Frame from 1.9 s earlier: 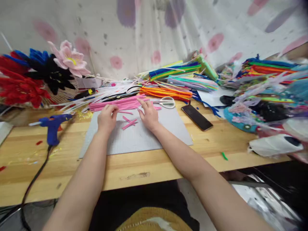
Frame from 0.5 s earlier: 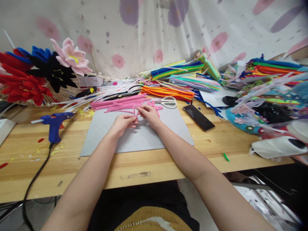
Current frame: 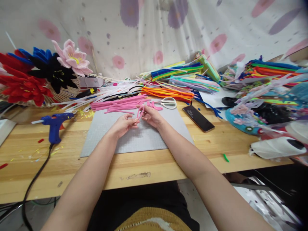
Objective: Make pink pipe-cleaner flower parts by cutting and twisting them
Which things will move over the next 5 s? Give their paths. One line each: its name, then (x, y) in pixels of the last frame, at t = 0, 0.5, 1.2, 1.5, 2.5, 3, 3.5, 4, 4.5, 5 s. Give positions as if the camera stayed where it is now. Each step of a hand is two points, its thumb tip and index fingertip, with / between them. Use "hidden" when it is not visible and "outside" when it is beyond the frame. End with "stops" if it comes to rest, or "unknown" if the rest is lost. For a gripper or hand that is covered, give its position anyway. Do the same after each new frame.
pink pipe cleaner: (123, 112) (123, 112) (123, 112) (125, 114) (135, 109) (137, 107) (132, 112) (132, 112) (139, 115) (141, 118)
left hand: (139, 120)/(134, 116) (140, 122)/(133, 117) (125, 113)/(122, 111) (123, 114)/(124, 114) (127, 112)/(128, 112) (129, 112)/(130, 112) (139, 116)/(138, 119) (141, 119)/(139, 121) (143, 124)/(142, 124) (145, 126)/(144, 124)
right hand: (142, 106)/(137, 107) (142, 106)/(143, 108) (138, 110)/(137, 109) (140, 110)/(140, 104) (143, 108)/(142, 109) (145, 107)/(146, 108) (136, 114)/(138, 114) (135, 115)/(138, 116) (140, 107)/(135, 111) (139, 110)/(140, 111)

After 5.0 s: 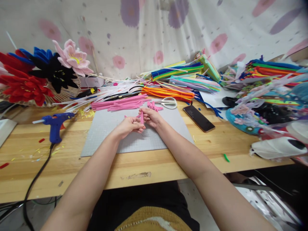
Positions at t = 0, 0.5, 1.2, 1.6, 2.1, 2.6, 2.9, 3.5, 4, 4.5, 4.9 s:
pink pipe cleaner: (142, 118) (133, 113) (129, 117) stops
pink pipe cleaner: hidden hidden (124, 110) (131, 109) (133, 109) (132, 112) (132, 113) (136, 114) (138, 116) (138, 116) (134, 118)
left hand: (145, 126)/(144, 124) (130, 115)/(126, 109) (114, 109)/(115, 108) (125, 109)/(126, 110) (130, 115)/(132, 114) (135, 119)/(136, 119) (136, 119)/(136, 119) (137, 122)/(135, 118) (140, 124)/(137, 120) (138, 123)/(133, 118) (119, 112)/(117, 111)
right hand: (140, 109)/(140, 110) (139, 110)/(139, 111) (141, 111)/(139, 108) (137, 109)/(136, 108) (137, 105)/(137, 108) (132, 110)/(133, 112) (133, 109)/(133, 111) (137, 105)/(133, 109) (137, 107)/(137, 111) (140, 106)/(141, 110) (137, 112)/(137, 109)

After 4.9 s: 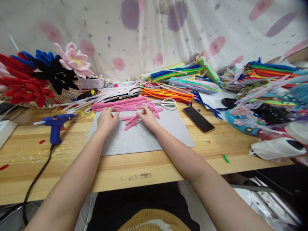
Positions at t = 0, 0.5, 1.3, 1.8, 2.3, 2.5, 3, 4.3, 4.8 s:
pink pipe cleaner: hidden (126, 111) (131, 110) (132, 113) (132, 114) (135, 116) (137, 118) (135, 119) hidden
left hand: (119, 113)/(118, 112) (116, 110)/(117, 109) (126, 115)/(127, 116) (135, 121)/(137, 121) (136, 122)/(138, 122) (137, 124)/(138, 124) (140, 126)/(140, 127) (117, 112)/(116, 111) (121, 109)/(121, 110)

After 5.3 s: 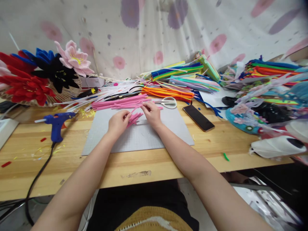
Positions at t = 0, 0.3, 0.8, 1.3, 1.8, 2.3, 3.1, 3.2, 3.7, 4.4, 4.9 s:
pink pipe cleaner: (136, 108) (135, 108) (132, 111) (131, 112) (138, 115) (140, 117) (135, 117) (134, 118) (133, 118) hidden hidden
left hand: (131, 114)/(132, 116) (130, 115)/(132, 116) (134, 117)/(135, 117) (137, 119)/(137, 118) (141, 123)/(140, 123) (143, 124)/(142, 124) (133, 124)/(132, 122) (131, 124)/(130, 123) (124, 118)/(123, 116) (122, 108)/(123, 107) (129, 108)/(129, 107)
right hand: (141, 106)/(140, 107) (141, 105)/(141, 107) (134, 110)/(138, 113) (133, 111)/(137, 114) (138, 107)/(137, 111) (137, 107)/(141, 110) (135, 109)/(141, 113) (134, 110)/(140, 114) (138, 108)/(139, 112) (143, 107)/(141, 110) (138, 106)/(139, 108)

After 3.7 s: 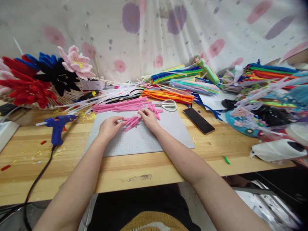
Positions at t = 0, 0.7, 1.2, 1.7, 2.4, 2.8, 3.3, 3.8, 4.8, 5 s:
pink pipe cleaner: hidden (131, 109) (135, 108) (134, 111) (133, 114) (138, 117) (141, 119) (142, 119) hidden hidden
left hand: (124, 121)/(123, 119) (122, 110)/(124, 110) (129, 110)/(129, 110) (135, 117)/(135, 118) (138, 123)/(138, 124) (140, 125)/(140, 125) (143, 128)/(143, 128) (144, 127)/(143, 127) (124, 105)/(128, 105) (127, 106)/(131, 107)
right hand: (139, 111)/(139, 114) (143, 109)/(142, 112) (139, 109)/(139, 111) (137, 109)/(138, 112) (134, 112)/(136, 115) (138, 108)/(135, 112) (139, 107)/(140, 112) (140, 106)/(143, 112) (143, 109)/(142, 107) (138, 110)/(137, 105)

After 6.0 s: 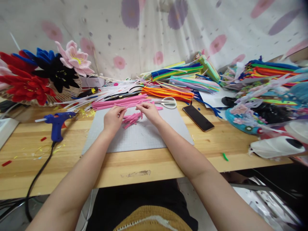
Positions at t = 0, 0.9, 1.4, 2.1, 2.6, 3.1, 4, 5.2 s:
pink pipe cleaner: (131, 107) (133, 113) (132, 112) (135, 114) (133, 114) (136, 120) (137, 116) (134, 118)
left hand: (126, 110)/(126, 109) (139, 120)/(137, 120) (139, 120)/(137, 119) (139, 123)/(139, 120) (137, 123)/(138, 120) (144, 130)/(143, 121) (138, 124)/(131, 111) (124, 106)/(126, 105)
right hand: (135, 105)/(136, 110) (134, 109)/(134, 112) (134, 110)/(135, 113) (135, 109)/(138, 113) (132, 111)/(134, 115) (136, 111)/(132, 114) (137, 105)/(138, 109) (141, 107)/(140, 104)

